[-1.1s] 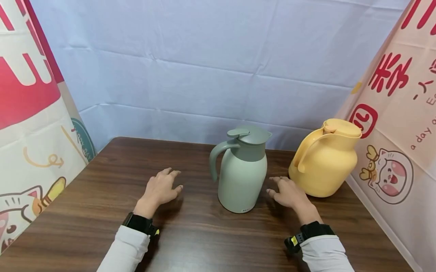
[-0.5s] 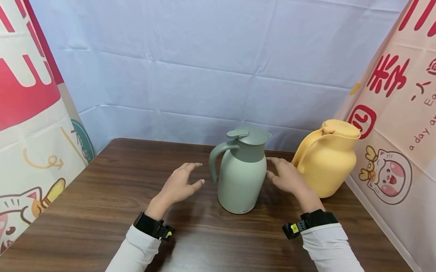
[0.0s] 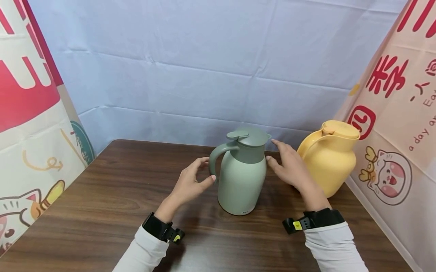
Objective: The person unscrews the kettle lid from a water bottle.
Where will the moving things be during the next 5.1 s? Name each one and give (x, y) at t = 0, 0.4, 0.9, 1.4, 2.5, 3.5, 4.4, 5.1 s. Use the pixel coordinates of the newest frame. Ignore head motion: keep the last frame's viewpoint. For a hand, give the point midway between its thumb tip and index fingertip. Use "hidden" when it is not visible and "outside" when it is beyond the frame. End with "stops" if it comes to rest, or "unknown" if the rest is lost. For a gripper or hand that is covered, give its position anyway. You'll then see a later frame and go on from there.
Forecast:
right hand: (275, 148) (275, 136) (255, 132) (247, 133) (246, 139) (248, 144) (264, 143) (274, 142)

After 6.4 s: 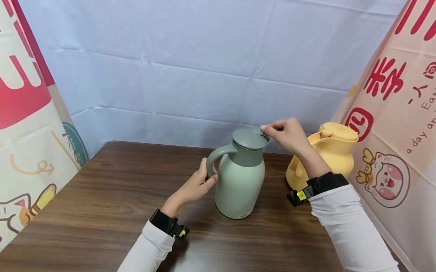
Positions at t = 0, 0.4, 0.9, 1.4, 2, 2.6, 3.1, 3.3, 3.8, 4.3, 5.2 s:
right hand: (267, 130) (257, 126) (248, 124) (242, 124) (232, 131) (229, 136) (230, 141) (231, 142) (236, 146) (250, 148) (262, 147)

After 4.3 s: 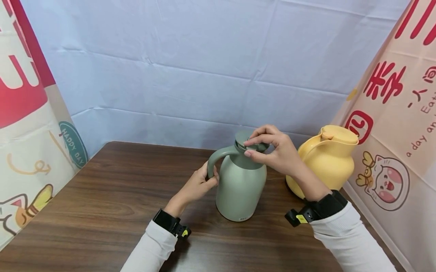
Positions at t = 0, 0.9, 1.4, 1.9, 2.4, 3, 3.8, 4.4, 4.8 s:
right hand: (251, 150) (264, 149) (274, 144) (275, 138) (276, 138) (271, 143) (250, 137) (244, 141) (246, 136)

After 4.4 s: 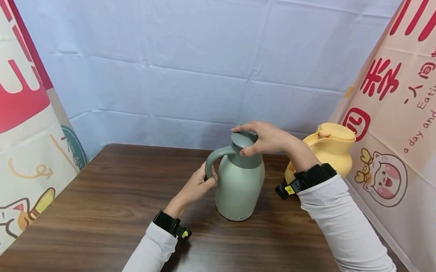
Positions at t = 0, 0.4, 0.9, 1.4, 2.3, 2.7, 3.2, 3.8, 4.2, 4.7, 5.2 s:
green kettle lid with white stopper: (247, 141) (247, 135) (256, 132) (278, 135) (283, 170) (281, 179) (278, 189) (285, 193) stops
right hand: (241, 142) (243, 136) (252, 134) (274, 139) (284, 169) (281, 178) (276, 187) (290, 188) (289, 190) stops

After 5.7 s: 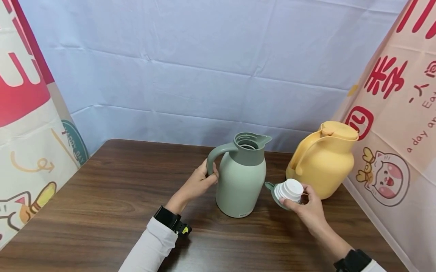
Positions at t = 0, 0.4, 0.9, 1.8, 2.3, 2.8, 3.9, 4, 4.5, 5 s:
green thermos kettle: (240, 179) (241, 180) (241, 179) (241, 179) (236, 175) (226, 165) (217, 150) (217, 150) (218, 146) (217, 146)
green kettle lid with white stopper: (287, 193) (283, 205) (274, 211) (273, 209) (265, 200) (253, 187) (242, 166) (242, 165) stops
left hand: (221, 173) (221, 173) (221, 173) (220, 171) (214, 164) (205, 157) (199, 141) stops
right hand: (293, 192) (288, 203) (280, 210) (280, 210) (273, 199) (261, 186) (249, 167) (249, 165) stops

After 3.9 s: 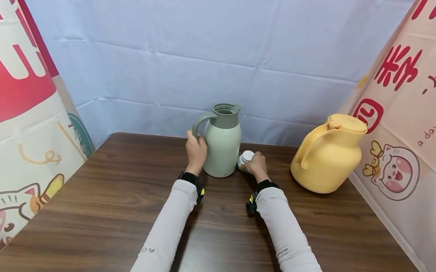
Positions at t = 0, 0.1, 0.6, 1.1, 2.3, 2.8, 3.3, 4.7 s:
left hand: (203, 135) (203, 133) (205, 131) (204, 133) (204, 151) (202, 156) (208, 165) (243, 183)
right hand: (253, 161) (253, 159) (252, 158) (252, 158) (256, 152) (255, 155) (258, 157) (291, 165)

